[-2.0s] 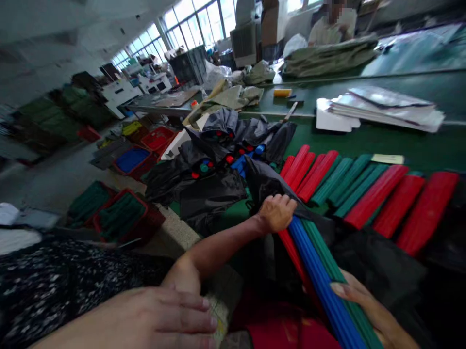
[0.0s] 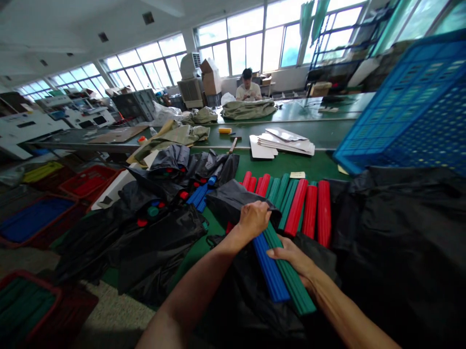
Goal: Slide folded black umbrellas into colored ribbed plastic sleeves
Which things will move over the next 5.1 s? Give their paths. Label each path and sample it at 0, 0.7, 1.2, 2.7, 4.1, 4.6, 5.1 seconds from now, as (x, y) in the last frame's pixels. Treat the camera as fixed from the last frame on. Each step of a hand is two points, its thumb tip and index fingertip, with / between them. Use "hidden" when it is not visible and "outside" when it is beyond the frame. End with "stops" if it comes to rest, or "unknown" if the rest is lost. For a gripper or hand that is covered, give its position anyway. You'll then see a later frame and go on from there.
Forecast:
black fabric bag: (233, 202) (262, 199) (267, 195) (289, 187) (278, 189) (280, 188) (281, 174)
bunch of red, blue and green ribbed sticks: (275, 264) (283, 250) (289, 244) (311, 238) (293, 241) (286, 223) (279, 206)
left hand: (267, 212)/(265, 211) (262, 238)/(261, 222) (260, 223)/(260, 215) (263, 257)/(253, 254) (290, 214)/(291, 208) (295, 226)/(296, 226) (271, 179)/(272, 172)
right hand: (270, 254)/(260, 238) (280, 230)/(273, 230) (286, 224)/(275, 223) (313, 220)/(300, 218) (288, 218)/(287, 213) unknown

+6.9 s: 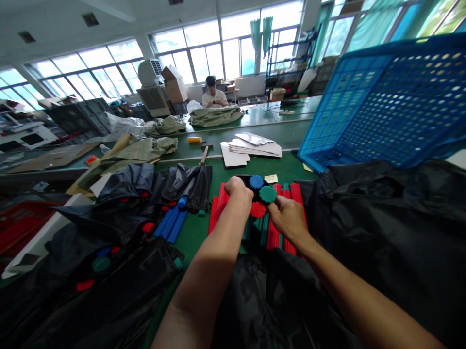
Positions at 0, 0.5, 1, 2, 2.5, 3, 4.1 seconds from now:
black fabric bag: (248, 186) (251, 196) (204, 138) (190, 177) stops
bunch of red, blue and green ribbed sticks: (260, 196) (256, 165) (206, 105) (207, 186) stops
bunch of red, blue and green ribbed sticks: hidden hidden hidden (268, 215) (268, 215) (282, 214) (269, 221)
left hand: (241, 176)/(240, 172) (242, 153)/(236, 156) (173, 85)/(175, 88) (223, 268)/(217, 259) (254, 241)/(242, 220) unknown
right hand: (271, 201)/(274, 210) (273, 168)/(284, 173) (212, 109)/(214, 110) (282, 269)/(283, 272) (264, 238)/(276, 220) (292, 233)/(285, 223) (275, 233)/(278, 232)

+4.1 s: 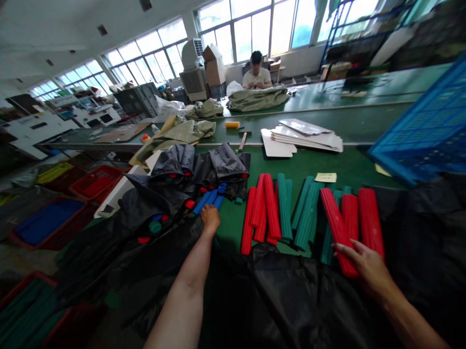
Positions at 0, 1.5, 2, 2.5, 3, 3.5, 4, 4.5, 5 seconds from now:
black fabric bag: (295, 296) (295, 296) (295, 296) (295, 296) (295, 296) (285, 304) (262, 183) (235, 181) (244, 179)
bunch of red, blue and green ribbed sticks: (338, 231) (305, 209) (303, 202) (381, 225) (384, 292) (444, 344) (423, 326) (368, 286) (380, 284)
left hand: (219, 211)/(215, 207) (296, 215)/(287, 213) (317, 230)/(292, 204) (364, 307)/(362, 266) (356, 323)/(328, 276) (261, 251)/(262, 253) (245, 173)/(244, 172) (253, 213)/(252, 200) (275, 203)/(270, 204)
right hand: (336, 244)/(336, 243) (312, 215)/(300, 217) (299, 207)/(291, 209) (387, 259)/(332, 244) (395, 283)/(342, 265) (457, 333)/(371, 284) (419, 307)/(355, 278) (381, 289)/(336, 272) (392, 296)/(345, 279)

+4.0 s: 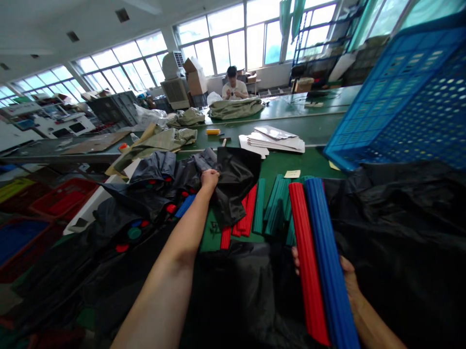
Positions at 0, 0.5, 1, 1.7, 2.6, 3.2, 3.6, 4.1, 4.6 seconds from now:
black fabric bag: (234, 181) (211, 181) (220, 177) (228, 186) (230, 180) (251, 175) (259, 182) (263, 178) (256, 181)
bunch of red, blue and green ribbed sticks: (320, 260) (304, 252) (313, 252) (294, 263) (274, 258) (288, 258) (281, 261) (277, 248) hidden
left hand: (218, 174)/(218, 173) (228, 210)/(228, 198) (245, 198)/(243, 200) (247, 215)/(247, 214) (241, 195)/(241, 197) (248, 195)/(250, 196) (260, 205)/(261, 207) (271, 207)/(272, 209) (272, 207)/(273, 209)
right hand: (336, 258)/(301, 247) (317, 252)/(290, 247) (325, 256)/(297, 251) (302, 261)/(281, 257) (281, 255)/(264, 248) (289, 235)/(267, 247) (275, 236)/(267, 242) (266, 224)/(267, 218) unknown

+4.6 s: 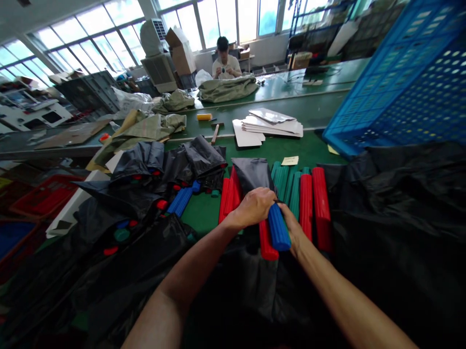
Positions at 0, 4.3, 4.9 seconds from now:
black fabric bag: (253, 176) (270, 182) (271, 187)
bunch of red, blue and green ribbed sticks: hidden (290, 179) (278, 165)
left hand: (271, 201)/(272, 203) (266, 155)/(269, 161) (252, 163)/(249, 167)

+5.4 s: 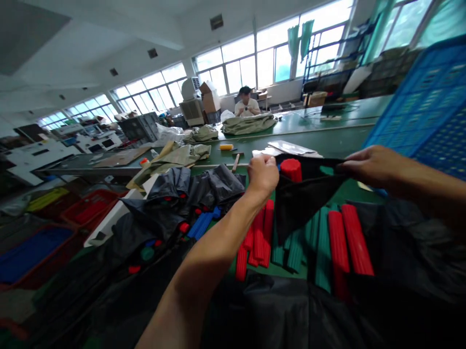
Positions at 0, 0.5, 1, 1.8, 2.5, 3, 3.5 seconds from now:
black fabric bag: (302, 197) (233, 149) (203, 188) stops
bunch of red, blue and green ribbed sticks: (295, 172) (231, 106) (196, 207) stops
pair of blue ribbed stick bundles: (200, 226) (200, 226) (200, 226) (206, 221) (201, 207) (191, 235) (249, 261)
left hand: (272, 161)/(275, 166) (210, 100)/(211, 106) (188, 208)/(187, 205) (209, 234)/(205, 227) (204, 206)/(202, 207) (189, 242)/(192, 246) (250, 326)/(247, 291)
right hand: (336, 167)/(344, 174) (261, 122)/(257, 127) (250, 238)/(255, 243) (267, 276)/(272, 285) (263, 276)/(268, 282) (264, 278)/(269, 286) (252, 263)/(243, 263)

